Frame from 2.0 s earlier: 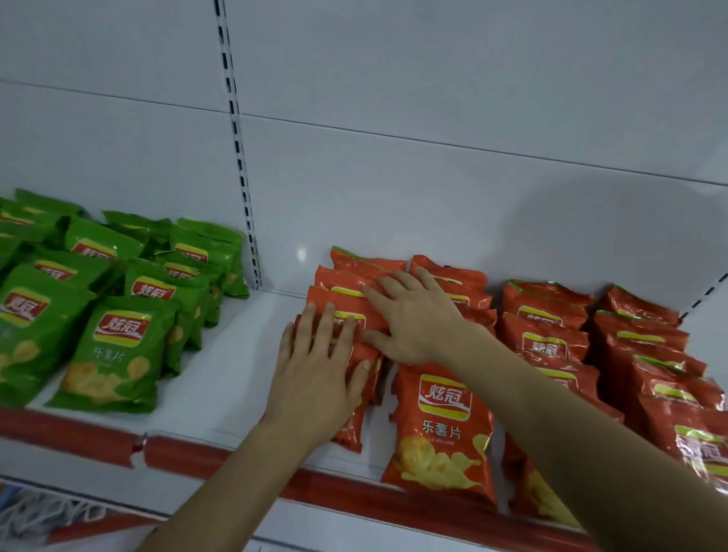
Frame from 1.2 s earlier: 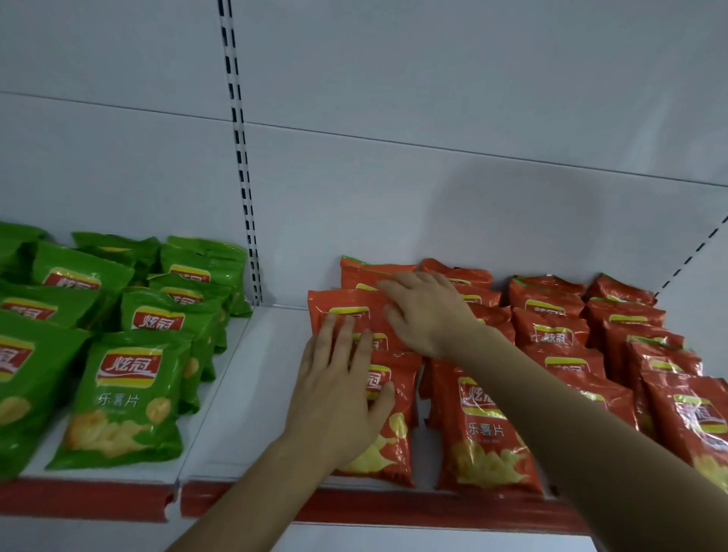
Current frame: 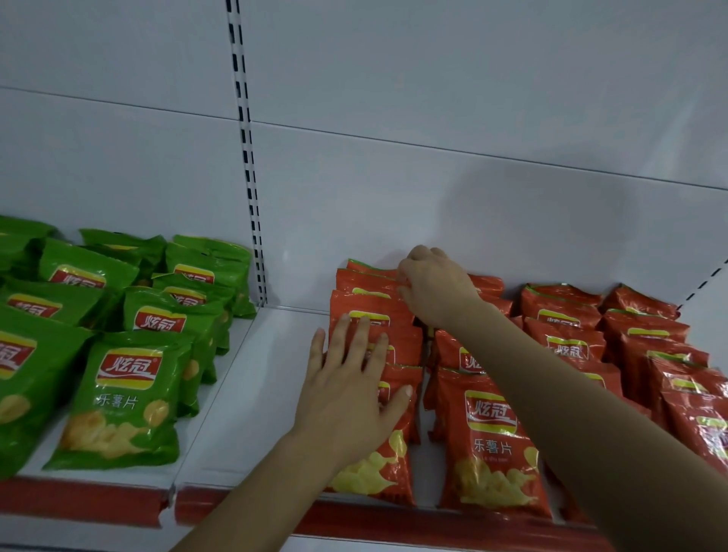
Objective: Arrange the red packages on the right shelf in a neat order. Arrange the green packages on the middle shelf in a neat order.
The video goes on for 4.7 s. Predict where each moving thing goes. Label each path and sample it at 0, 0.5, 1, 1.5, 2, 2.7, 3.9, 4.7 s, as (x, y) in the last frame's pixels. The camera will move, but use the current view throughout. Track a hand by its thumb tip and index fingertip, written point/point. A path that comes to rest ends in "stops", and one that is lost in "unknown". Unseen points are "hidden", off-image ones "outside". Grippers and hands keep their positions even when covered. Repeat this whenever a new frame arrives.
red chip bag: (373, 432) (375, 434) (377, 433) (379, 414) stops
green chip bag: (121, 401) (121, 401) (121, 401) (121, 401) (121, 401) (149, 409) (135, 417) (135, 410)
left hand: (407, 387)/(385, 331) (409, 382)/(388, 329) (412, 390)/(389, 339) (355, 372)/(327, 325) (129, 385)/(140, 352) (160, 395)/(161, 360) (182, 392)/(187, 328) (217, 334)/(210, 279)
right hand: (402, 285)/(402, 280) (395, 296)/(387, 274) (382, 303)/(386, 276) (343, 305)/(354, 270) (183, 363)/(213, 330) (171, 386)/(191, 343) (198, 317)/(218, 300) (253, 262)/(268, 258)

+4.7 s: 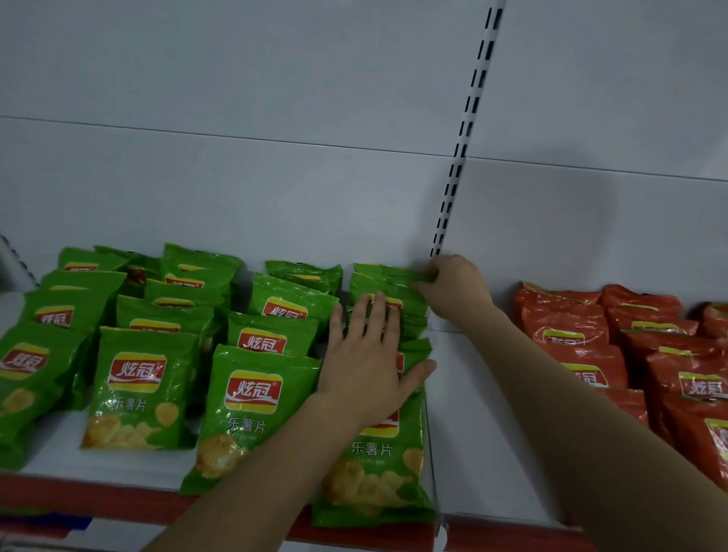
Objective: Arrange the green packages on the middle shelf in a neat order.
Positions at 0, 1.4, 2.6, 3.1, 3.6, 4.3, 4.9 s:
green chip bag: (250, 419) (262, 429) (270, 430) (275, 430) (276, 431) (267, 432) (240, 420)
left hand: (432, 362)/(395, 305) (303, 405)/(288, 361) (299, 401)/(290, 336) (308, 385)/(295, 332) (309, 385)/(295, 336) (298, 371)/(286, 324) (169, 395)/(171, 350)
right hand: (417, 286)/(426, 281) (324, 346)/(322, 318) (332, 308)/(293, 284) (321, 290)/(308, 272) (332, 291)/(315, 284) (329, 279)/(322, 270) (178, 344)/(197, 307)

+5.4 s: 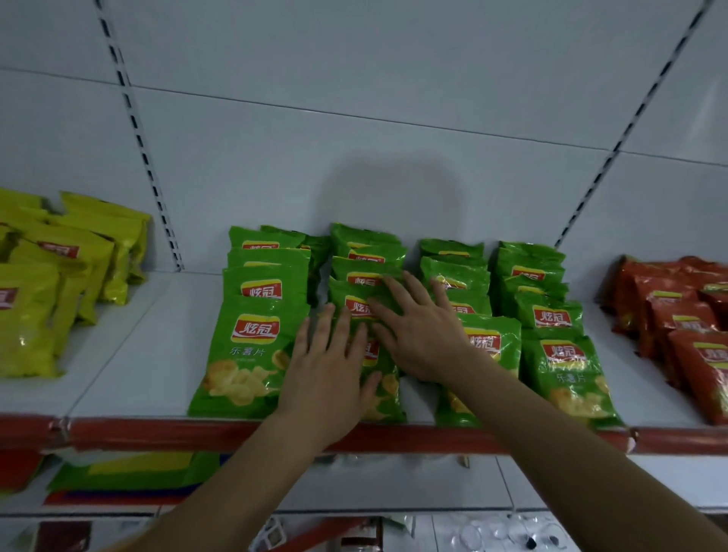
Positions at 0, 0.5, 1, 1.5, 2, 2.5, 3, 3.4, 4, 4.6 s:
green chip bag: (248, 359) (248, 359) (248, 359) (248, 359) (257, 365) (247, 369) (256, 368) (260, 368) (261, 371) (272, 369)
left hand: (377, 371)/(357, 326) (400, 355)/(376, 312) (407, 349)/(380, 306) (406, 338)/(377, 295) (293, 341)/(279, 301) (284, 344)/(282, 299) (290, 346)/(281, 298) (295, 341)/(287, 294) (285, 336)/(275, 304) (294, 344)/(276, 307)
right hand: (371, 323)/(370, 297) (368, 293)/(366, 277) (362, 282)/(360, 263) (359, 256)/(357, 237) (283, 292)/(279, 273) (294, 275)/(279, 254) (293, 249)/(282, 245) (297, 252)/(292, 256) (291, 283)/(292, 275) (289, 289)/(302, 291)

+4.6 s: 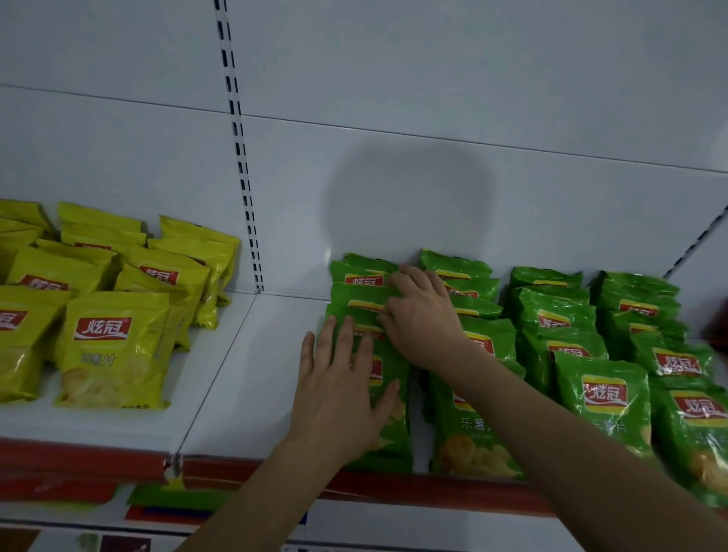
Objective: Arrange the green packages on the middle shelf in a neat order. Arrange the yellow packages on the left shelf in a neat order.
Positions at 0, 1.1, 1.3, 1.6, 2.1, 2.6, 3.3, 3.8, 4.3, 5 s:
green chip bag: (373, 410) (376, 394) stops
yellow chip bag: (114, 349) (114, 349) (114, 349) (120, 364) (139, 376) (133, 390) (134, 390) (147, 389) (151, 392) (145, 390)
left hand: (395, 383)/(366, 338) (232, 379)/(217, 334) (121, 390)/(126, 348) (79, 380)/(102, 342) (135, 373)/(140, 346) (132, 368)/(151, 332) (149, 376)/(168, 319) (159, 372)/(179, 319) (174, 361)/(185, 313) (170, 350)/(183, 308)
right hand: (378, 318)/(387, 319) (260, 332)/(276, 301) (146, 361)/(166, 312) (103, 397)/(137, 345) (168, 299)/(185, 280) (175, 307)/(175, 296) (224, 275)/(214, 263) (228, 289)/(208, 270) (200, 271)/(220, 266) (219, 254)/(227, 244)

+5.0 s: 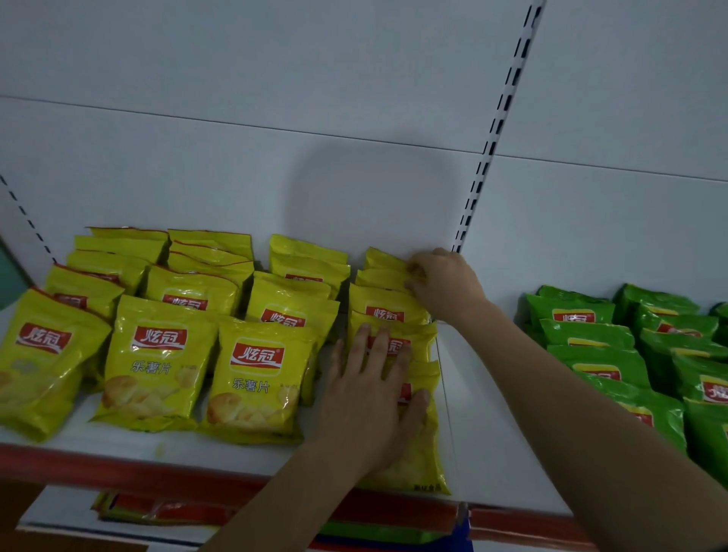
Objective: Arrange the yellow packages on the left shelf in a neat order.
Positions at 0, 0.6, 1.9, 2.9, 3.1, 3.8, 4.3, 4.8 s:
yellow chip bag: (407, 430) (408, 429) (387, 425) stops
yellow chip bag: (257, 380) (257, 380) (269, 385) (277, 420) (283, 417) (284, 414) (285, 411) (257, 408)
left hand: (424, 389)/(405, 342) (424, 385)/(402, 342) (271, 366)/(270, 350) (298, 385)/(290, 332) (308, 389)/(292, 336) (301, 387)/(298, 338) (310, 396)/(300, 344) (205, 346)/(205, 314)
right hand: (410, 284)/(411, 273) (408, 269)/(437, 287) (288, 343)/(302, 319) (301, 357)/(307, 337) (294, 333)/(308, 309) (295, 304)/(314, 285) (299, 287)/(311, 264) (248, 308)/(262, 283)

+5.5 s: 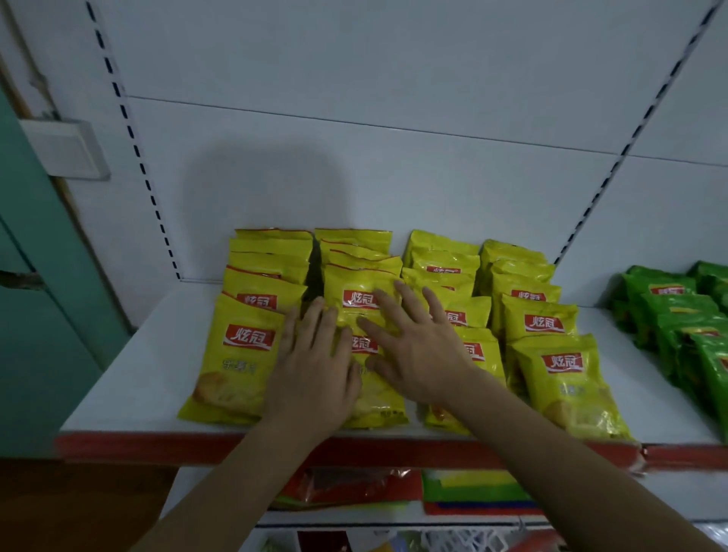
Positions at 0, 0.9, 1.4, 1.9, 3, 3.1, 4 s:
yellow chip bag: (366, 370) (368, 381) (369, 381) (370, 379) (358, 386) stops
yellow chip bag: (239, 362) (239, 362) (239, 362) (239, 362) (245, 374) (243, 381) (258, 380)
left hand: (355, 364)/(341, 335) (369, 372)/(352, 338) (393, 357)/(360, 319) (391, 350)/(367, 306) (271, 360)/(255, 335) (263, 361)/(254, 331) (278, 339)/(257, 299)
right hand: (368, 361)/(364, 322) (375, 343)/(361, 316) (368, 304)/(363, 282) (353, 281)/(355, 261) (265, 330)/(268, 314) (264, 330)/(269, 314) (258, 277)/(271, 260)

